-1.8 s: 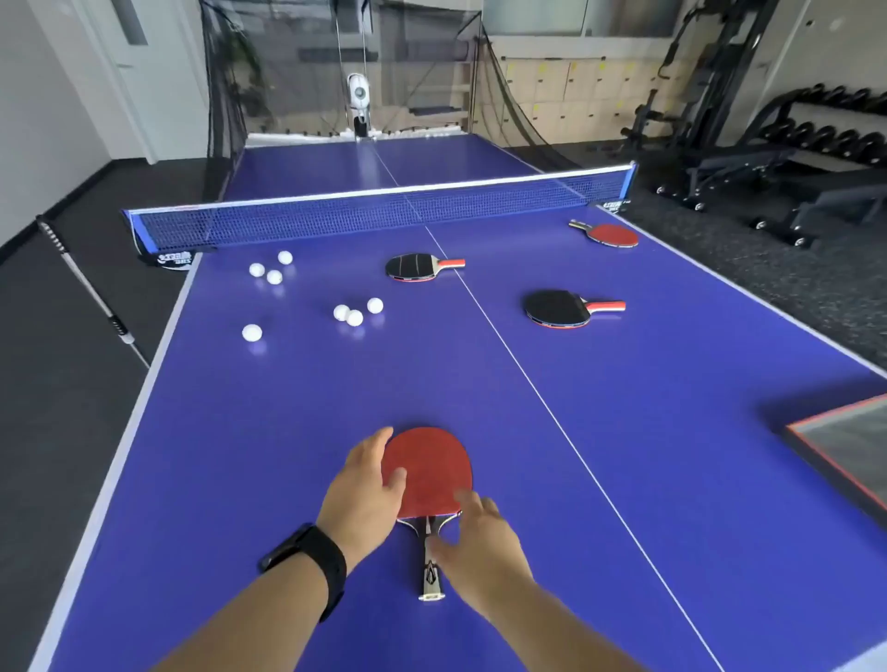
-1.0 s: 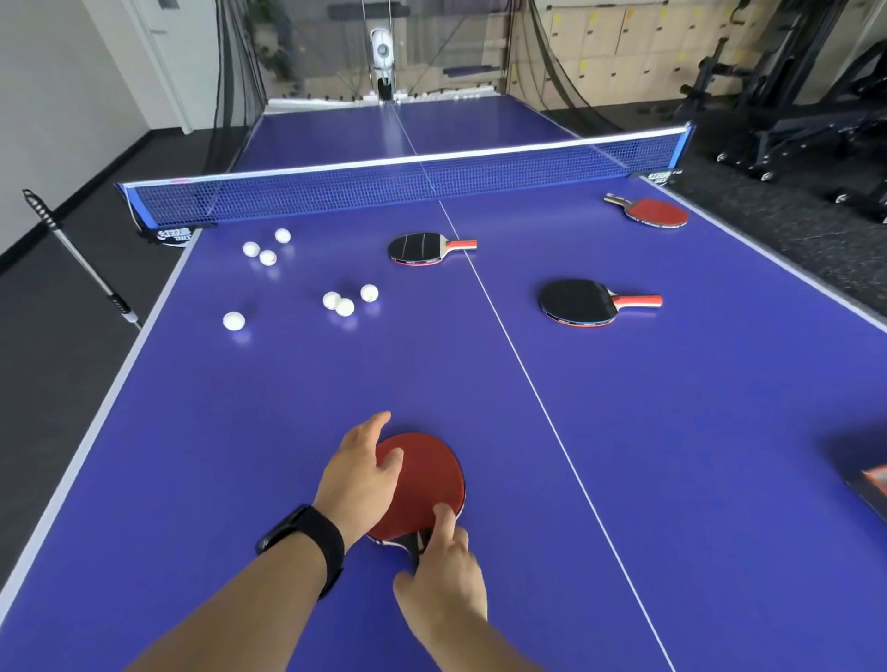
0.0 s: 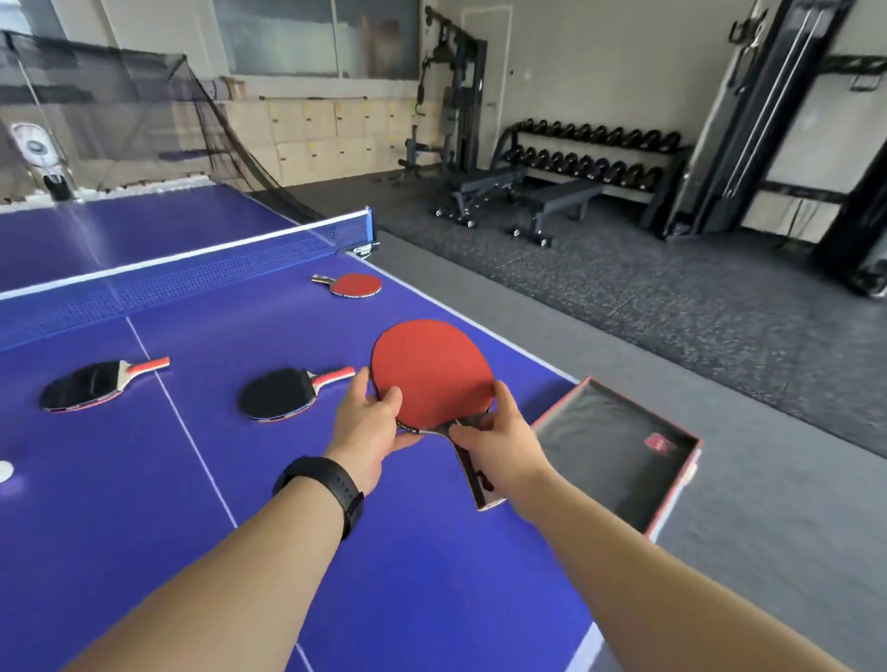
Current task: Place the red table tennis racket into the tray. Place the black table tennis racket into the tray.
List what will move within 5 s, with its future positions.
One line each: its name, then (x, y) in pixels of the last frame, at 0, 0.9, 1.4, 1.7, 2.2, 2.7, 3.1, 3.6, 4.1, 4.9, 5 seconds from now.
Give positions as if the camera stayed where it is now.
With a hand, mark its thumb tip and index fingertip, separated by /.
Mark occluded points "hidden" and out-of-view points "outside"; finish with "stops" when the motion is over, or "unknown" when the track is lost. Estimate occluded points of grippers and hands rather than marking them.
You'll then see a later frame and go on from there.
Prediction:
red table tennis racket: (437, 388) (605, 396) (589, 396) (561, 399) (475, 385) (412, 377) stops
black table tennis racket: (287, 392) (287, 392) (287, 392) (287, 392) (287, 392) (287, 392) (289, 394) (318, 377) (449, 395) (454, 414) (451, 412)
black tray with red rim: (610, 457) (594, 481) (575, 472) (548, 462) (479, 441) (436, 392) (436, 392) (436, 392) (436, 392) (460, 438) (461, 436)
left hand: (396, 386)/(390, 366) (534, 430)/(531, 430) (509, 436)/(515, 433) (485, 440)/(483, 438) (405, 451)/(407, 450) (313, 403)/(306, 395) (264, 401)/(252, 395) (279, 367)/(267, 355) (403, 405)/(410, 390) (392, 441)/(406, 430) (399, 441)/(406, 444)
right hand: (453, 427)/(469, 395) (592, 421)/(618, 427) (575, 430)/(602, 434) (543, 434)/(572, 433) (473, 420)/(486, 394) (386, 411)/(379, 389) (342, 390)/(329, 363) (350, 388)/(355, 384) (430, 424)/(447, 431) (421, 431)/(446, 447) (417, 428)/(444, 443)

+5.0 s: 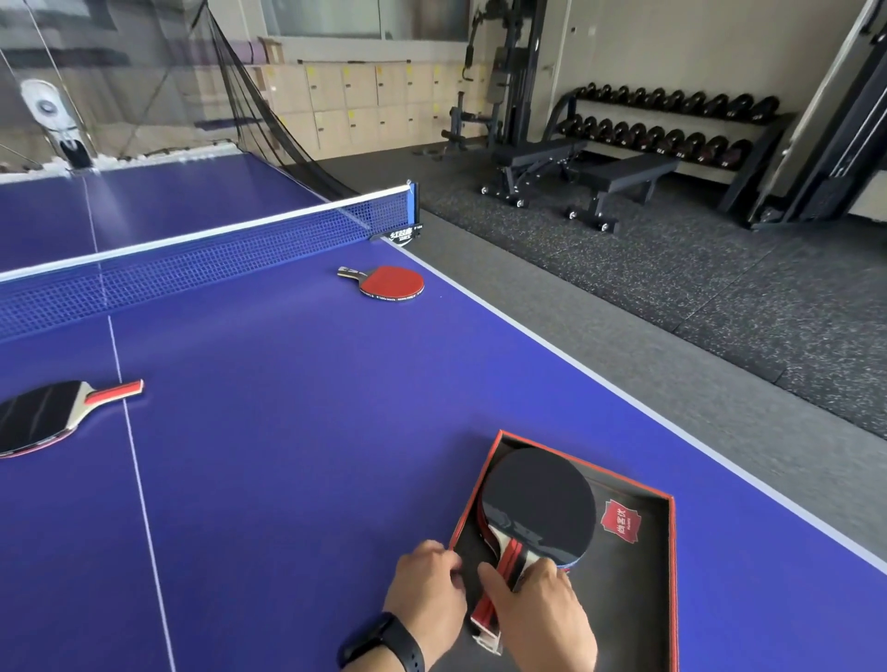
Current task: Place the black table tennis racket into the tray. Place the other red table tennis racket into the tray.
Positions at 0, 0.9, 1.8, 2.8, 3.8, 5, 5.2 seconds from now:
red table tennis racket: (387, 283) (387, 283) (387, 283) (387, 283) (383, 290) (487, 485) (510, 498)
black tray with red rim: (561, 585) (549, 544) stops
left hand: (450, 569)/(461, 566) (494, 318)/(436, 283) (602, 211)/(598, 226) (443, 189)/(424, 196) (347, 330)/(322, 344) (439, 376)/(432, 393) (515, 398)/(529, 404)
right hand: (482, 556)/(524, 578) (576, 353)/(570, 304) (680, 196)/(647, 184) (440, 202)/(418, 195) (346, 260)/(349, 273) (387, 443)/(396, 448) (402, 477)/(430, 498)

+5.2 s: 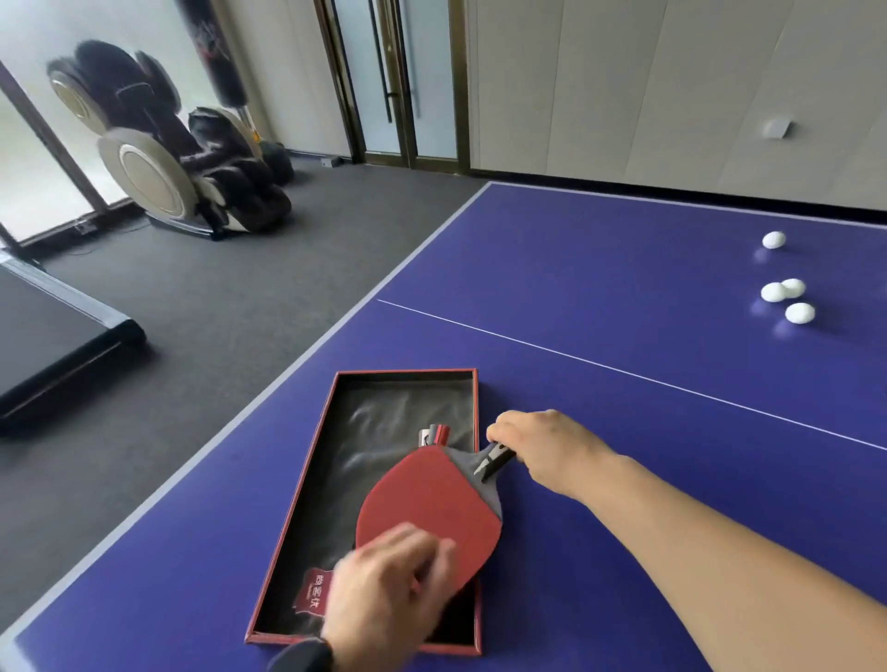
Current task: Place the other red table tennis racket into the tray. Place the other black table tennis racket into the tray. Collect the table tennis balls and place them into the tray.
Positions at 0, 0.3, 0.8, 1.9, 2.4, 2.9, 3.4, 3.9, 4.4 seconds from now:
red table tennis racket: (435, 513) (416, 538) (436, 536) (802, 566) (788, 563) (744, 531) stops
black striped table tennis racket: outside outside outside outside outside (819, 463) (789, 590) (806, 609) (806, 609)
black tray with red rim: (381, 499) (381, 499) (381, 499) (744, 495) (725, 502) (715, 499) stops
left hand: (451, 543)/(433, 567) (390, 501)/(360, 472) (408, 508)/(390, 473) (769, 523)/(739, 479) (755, 534)/(721, 487) (713, 462)/(738, 481) (686, 562)/(692, 561) (686, 407)/(680, 335) (374, 216)/(392, 136)
right hand: (533, 440)/(501, 444) (461, 432)/(427, 434) (476, 459)/(459, 447) outside outside outside (851, 485)/(856, 465) (831, 396)/(885, 344) (569, 244)/(653, 188)

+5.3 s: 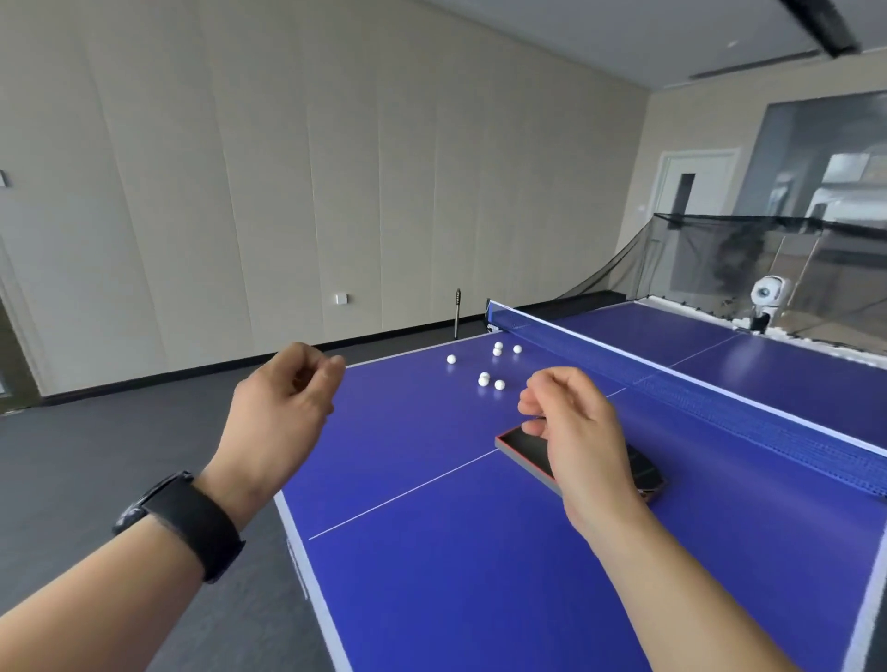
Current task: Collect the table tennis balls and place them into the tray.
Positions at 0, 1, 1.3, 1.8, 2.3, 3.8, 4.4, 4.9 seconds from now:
left hand: (337, 356)/(332, 382) (260, 234)/(265, 226) (286, 248)/(296, 240) (329, 267)/(339, 268) (380, 279)/(389, 279) (527, 388)/(540, 393) (534, 410)/(540, 418) (529, 406)/(530, 411)
right hand: (538, 378)/(526, 386) (339, 246)/(351, 240) (319, 248)/(337, 246) (337, 254)/(349, 254) (374, 272)/(382, 272) (497, 373)/(508, 380) (493, 385)/(506, 383) (487, 389)/(498, 389)

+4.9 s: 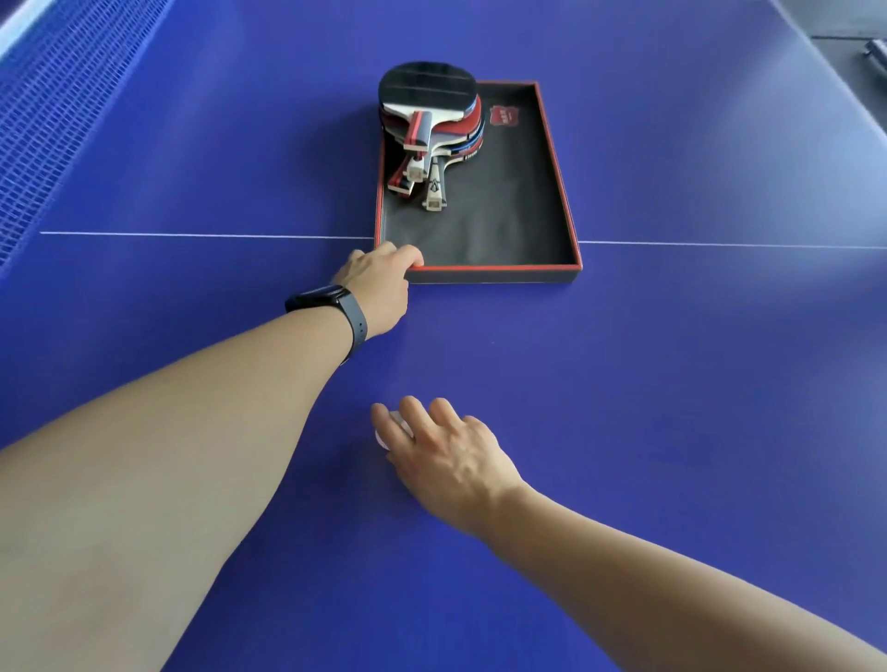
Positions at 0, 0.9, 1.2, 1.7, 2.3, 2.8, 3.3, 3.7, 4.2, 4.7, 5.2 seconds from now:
black tray with red rim: (473, 177) (444, 302) (443, 313) stops
three white table tennis balls: (398, 432) (366, 362) (373, 366) (404, 353) stops
white table tennis ball: hidden hidden hidden hidden (377, 427) (482, 375) (481, 388) stops
white table tennis ball: outside outside outside outside (63, 605) (368, 395) (377, 401) stops
two white table tennis balls: outside outside outside outside outside outside outside outside outside (289, 470) (491, 248)
left hand: (401, 274)/(417, 263) (344, 431)/(345, 428) (290, 460)/(298, 414) outside (84, 603)/(78, 573) (389, 398)/(368, 366) (241, 363)/(214, 320) outside outside (196, 558)/(209, 503) (317, 350)/(291, 324)
right hand: (405, 457)/(388, 415) (344, 383)/(356, 342) (342, 377)/(356, 321) outside (346, 430)/(366, 417) (453, 380)/(471, 360) (348, 376)/(353, 338) outside outside (270, 499)/(281, 438) (500, 256)/(500, 244)

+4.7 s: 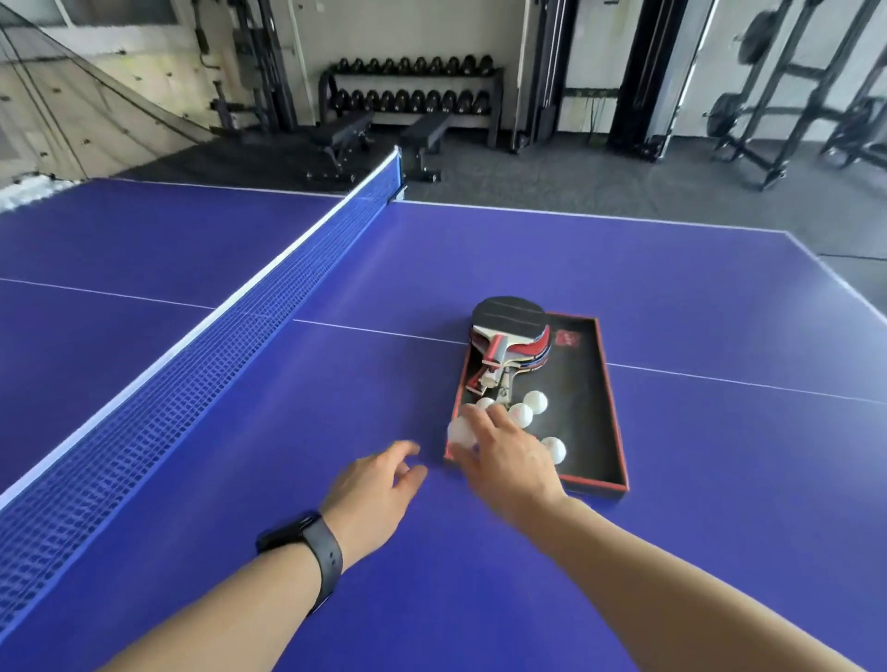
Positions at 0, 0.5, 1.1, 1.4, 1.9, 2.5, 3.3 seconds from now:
black tray with red rim: (536, 395) (536, 395) (549, 403) (609, 436) (775, 490) outside outside
two white table tennis balls: (463, 434) (573, 359) stops
left hand: (421, 457)/(420, 442) (457, 400)/(440, 384) (478, 408)/(473, 397) (532, 438)/(520, 417) (701, 498)/(684, 489) outside/(886, 504) outside
right hand: (455, 443)/(461, 416) (580, 363)/(580, 357) (622, 396)/(622, 389) (698, 443)/(692, 441) (870, 506)/(850, 450) outside outside

